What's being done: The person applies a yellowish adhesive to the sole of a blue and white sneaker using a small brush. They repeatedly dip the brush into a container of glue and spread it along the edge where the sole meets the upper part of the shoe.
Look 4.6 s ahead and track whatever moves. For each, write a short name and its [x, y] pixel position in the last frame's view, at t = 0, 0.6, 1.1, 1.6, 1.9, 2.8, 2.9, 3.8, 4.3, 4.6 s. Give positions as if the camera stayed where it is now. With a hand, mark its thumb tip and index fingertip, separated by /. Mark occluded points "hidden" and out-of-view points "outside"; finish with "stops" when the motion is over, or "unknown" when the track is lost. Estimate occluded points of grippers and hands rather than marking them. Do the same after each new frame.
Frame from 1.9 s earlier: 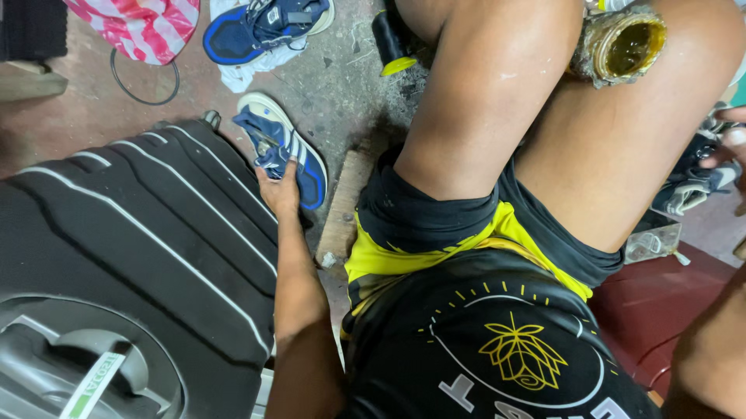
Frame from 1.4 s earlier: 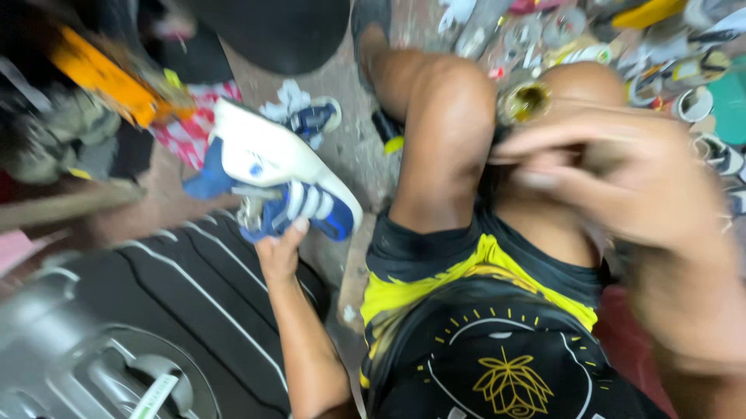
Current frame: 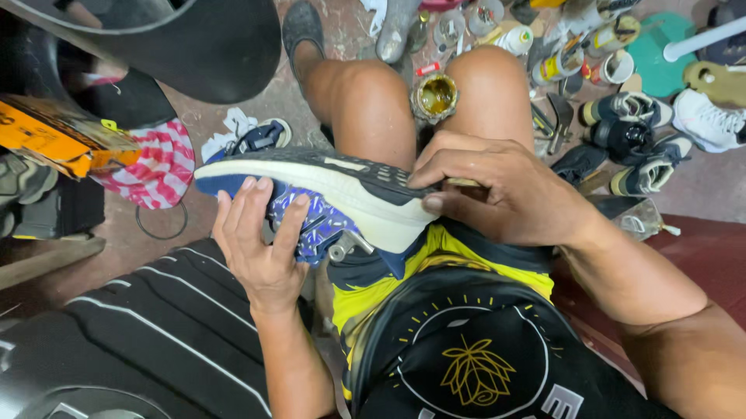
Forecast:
blue and white sneaker with black studded sole: [324, 203] [331, 203] [335, 192] [335, 186] [340, 187] [346, 194] [344, 196] [344, 204] [346, 198] [345, 193]
thin wooden glue applicator stick: [462, 182] [431, 183] [415, 205] [417, 201] [426, 172] [454, 83] [471, 77] [492, 225] [496, 228] [473, 232]
left hand: [309, 224]/[302, 199] [308, 220]/[322, 198] [363, 231]/[350, 195] [392, 221]/[377, 191] [388, 217]/[375, 199] [391, 209]/[380, 191] [393, 205]/[380, 189] [398, 192]/[380, 184] stops
right hand: [428, 208]/[416, 190] [411, 199]/[418, 194] [402, 219]/[413, 209] [404, 213]/[412, 203] [440, 178]/[439, 182] [444, 87]/[453, 88] [472, 71]/[471, 82] [491, 241]/[487, 217] [501, 252]/[495, 228] [491, 261]/[486, 236]

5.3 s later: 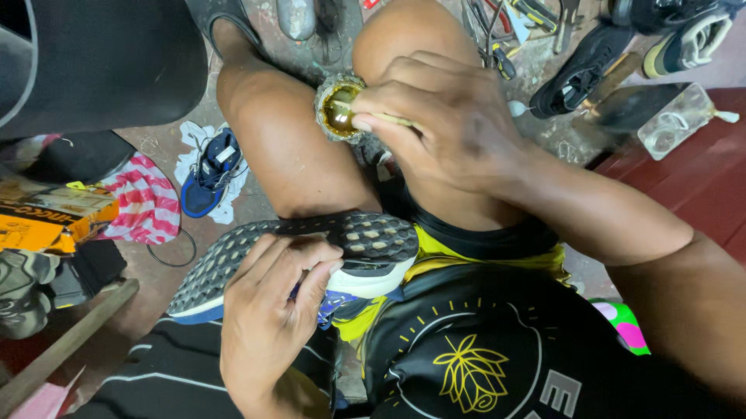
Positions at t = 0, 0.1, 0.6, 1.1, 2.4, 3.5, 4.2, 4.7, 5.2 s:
blue and white sneaker with black studded sole: [297, 264] [296, 266] [287, 284] [286, 282] [296, 274] [296, 276] [283, 289] stops
thin wooden glue applicator stick: [374, 113] [376, 112] [506, 239] [462, 256] [499, 146] [401, 85] [448, 241] [431, 230] [442, 229]
left hand: [337, 264]/[327, 252] [337, 261]/[325, 251] [337, 248]/[320, 237] [336, 242]/[319, 231] [339, 249]/[323, 241] [339, 257]/[325, 251] [338, 244]/[322, 231] [338, 241]/[325, 229] [338, 240]/[327, 227]
right hand: [366, 127]/[368, 112] [362, 115]/[360, 101] [524, 228]/[501, 217] [475, 253]/[457, 254] [522, 151]/[502, 136] [404, 70]/[400, 82] [463, 243]/[459, 237] [465, 228]/[441, 223] [463, 233]/[449, 228]

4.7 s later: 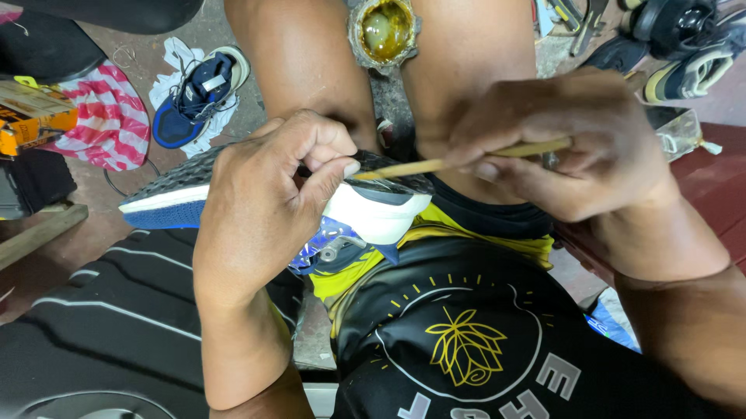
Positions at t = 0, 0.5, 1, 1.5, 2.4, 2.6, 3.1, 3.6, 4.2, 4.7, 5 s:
blue and white sneaker with black studded sole: [283, 201] [287, 202] [288, 204] [289, 205] [290, 195] [290, 195] [285, 199] [284, 211] [283, 217] [287, 213] [292, 208]
thin wooden glue applicator stick: [460, 161] [474, 160] [465, 167] [455, 179] [397, 11] [397, 6] [532, 97] [507, 183] [430, 187] [447, 186] [432, 184]
left hand: [350, 164]/[340, 145] [350, 163]/[344, 144] [339, 171]/[334, 158] [341, 165]/[334, 155] [332, 186]/[327, 173] [329, 189]/[326, 174] [336, 174]/[327, 158] [339, 164]/[328, 147] [312, 128]/[319, 109] [314, 136]/[325, 107] [310, 168]/[330, 110]
right hand: [498, 162]/[474, 153] [495, 166]/[481, 159] [479, 173]/[466, 163] [474, 192]/[458, 176] [383, 18]/outside outside [631, 17]/[603, 34] [545, 177]/[522, 166] [440, 205]/[433, 181] [463, 198]/[456, 176] [447, 202]/[440, 176]

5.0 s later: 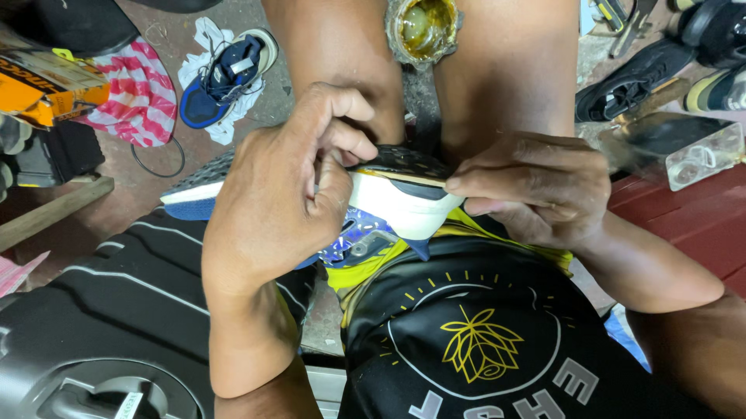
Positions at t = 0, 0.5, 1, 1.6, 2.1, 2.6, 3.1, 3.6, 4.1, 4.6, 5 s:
blue and white sneaker with black studded sole: [315, 200] [311, 195] [317, 195] [323, 191] [328, 180] [319, 186] [316, 187] [316, 189] [317, 188] [323, 190] [321, 193]
thin wooden glue applicator stick: [455, 186] [450, 183] [475, 188] [475, 201] [493, 209] [508, 224] [477, 212] [483, 197] [479, 193] [606, 134] [455, 33]
left hand: [334, 163]/[359, 106] [333, 164]/[359, 105] [335, 158]/[361, 106] [333, 161]/[361, 108] [337, 164]/[363, 108] [370, 175]/[372, 118] [377, 168]/[372, 123] [376, 162]/[369, 120] [375, 161]/[371, 120] [373, 168]/[366, 127] [366, 184]/[357, 147]
right hand: [468, 205]/[464, 179] [452, 203]/[452, 175] [498, 203]/[489, 181] [485, 224]/[481, 201] [501, 240]/[500, 217] [549, 240]/[521, 219] [494, 237]/[476, 215] [518, 218]/[503, 194] [493, 222]/[488, 196] [587, 193]/[581, 168] [431, 44]/[447, 16]

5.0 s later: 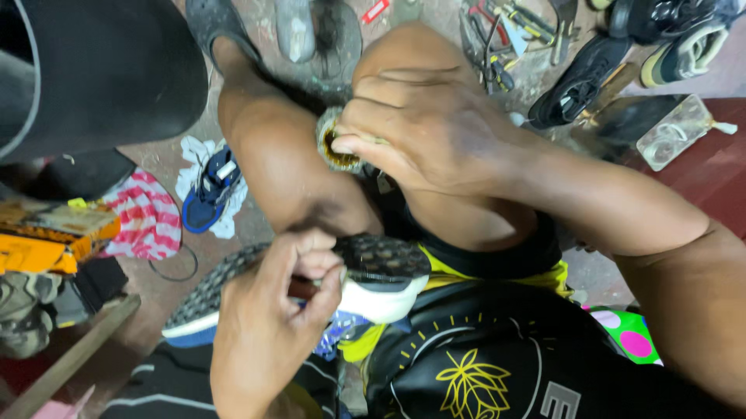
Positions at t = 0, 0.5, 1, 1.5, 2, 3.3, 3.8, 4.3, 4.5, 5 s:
blue and white sneaker with black studded sole: [298, 291] [297, 286] [292, 290] [291, 300] [304, 274] [301, 278] [297, 287] [295, 278] [295, 278] [292, 271]
thin wooden glue applicator stick: [367, 140] [352, 129] [404, 99] [441, 270] [435, 296] [355, 111] [481, 145] [478, 283] [445, 285] [467, 297]
left hand: [338, 269]/[320, 242] [337, 266]/[320, 243] [336, 263]/[320, 233] [340, 260]/[323, 228] [342, 254]/[327, 230] [342, 267]/[325, 254] [339, 264]/[322, 250] [339, 255]/[323, 235] stops
right hand: [350, 154]/[356, 130] [340, 145]/[344, 128] [417, 181]/[420, 163] [457, 291]/[453, 271] [454, 341]/[444, 304] [344, 106]/[359, 100] [499, 137]/[488, 153] [495, 295]/[487, 280] [462, 315]/[454, 289] [484, 337]/[476, 311]

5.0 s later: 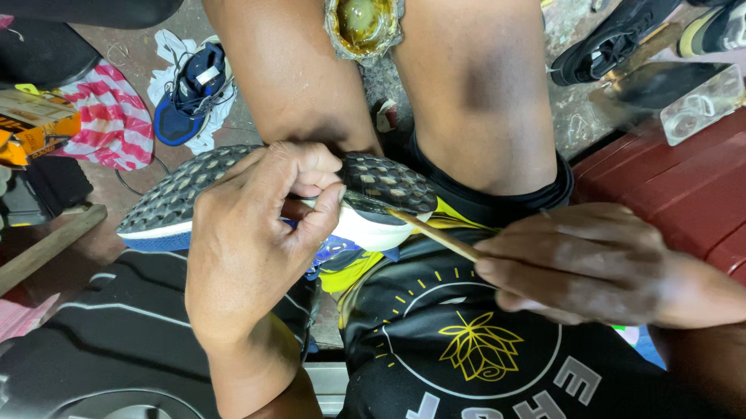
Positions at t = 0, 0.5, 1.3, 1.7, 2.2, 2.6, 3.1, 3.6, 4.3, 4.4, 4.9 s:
blue and white sneaker with black studded sole: [280, 204] [279, 202] [289, 207] [284, 209] [284, 217] [282, 221] [267, 229] [264, 230] [269, 221] stops
thin wooden glue applicator stick: [480, 257] [502, 252] [527, 248] [488, 247] [487, 92] outside [582, 229] [506, 268] [528, 265] [523, 266] [451, 247]
left hand: [337, 190]/[321, 164] [335, 183]/[319, 158] [347, 178]/[335, 162] [349, 176]/[336, 160] [343, 190]/[329, 176] [346, 194]/[330, 177] [336, 184]/[327, 161] [336, 181]/[326, 159] [340, 180]/[326, 164] [339, 185]/[326, 166] [339, 189]/[326, 169]
right hand: [492, 303]/[490, 274] [513, 285]/[510, 259] [534, 284]/[526, 252] [498, 286]/[500, 257] [488, 123]/[497, 109] [371, 40]/[391, 20] [570, 285]/[575, 255] [490, 299]/[494, 267] [531, 306]/[520, 274] [531, 313]/[521, 277] [453, 281]/[457, 256]

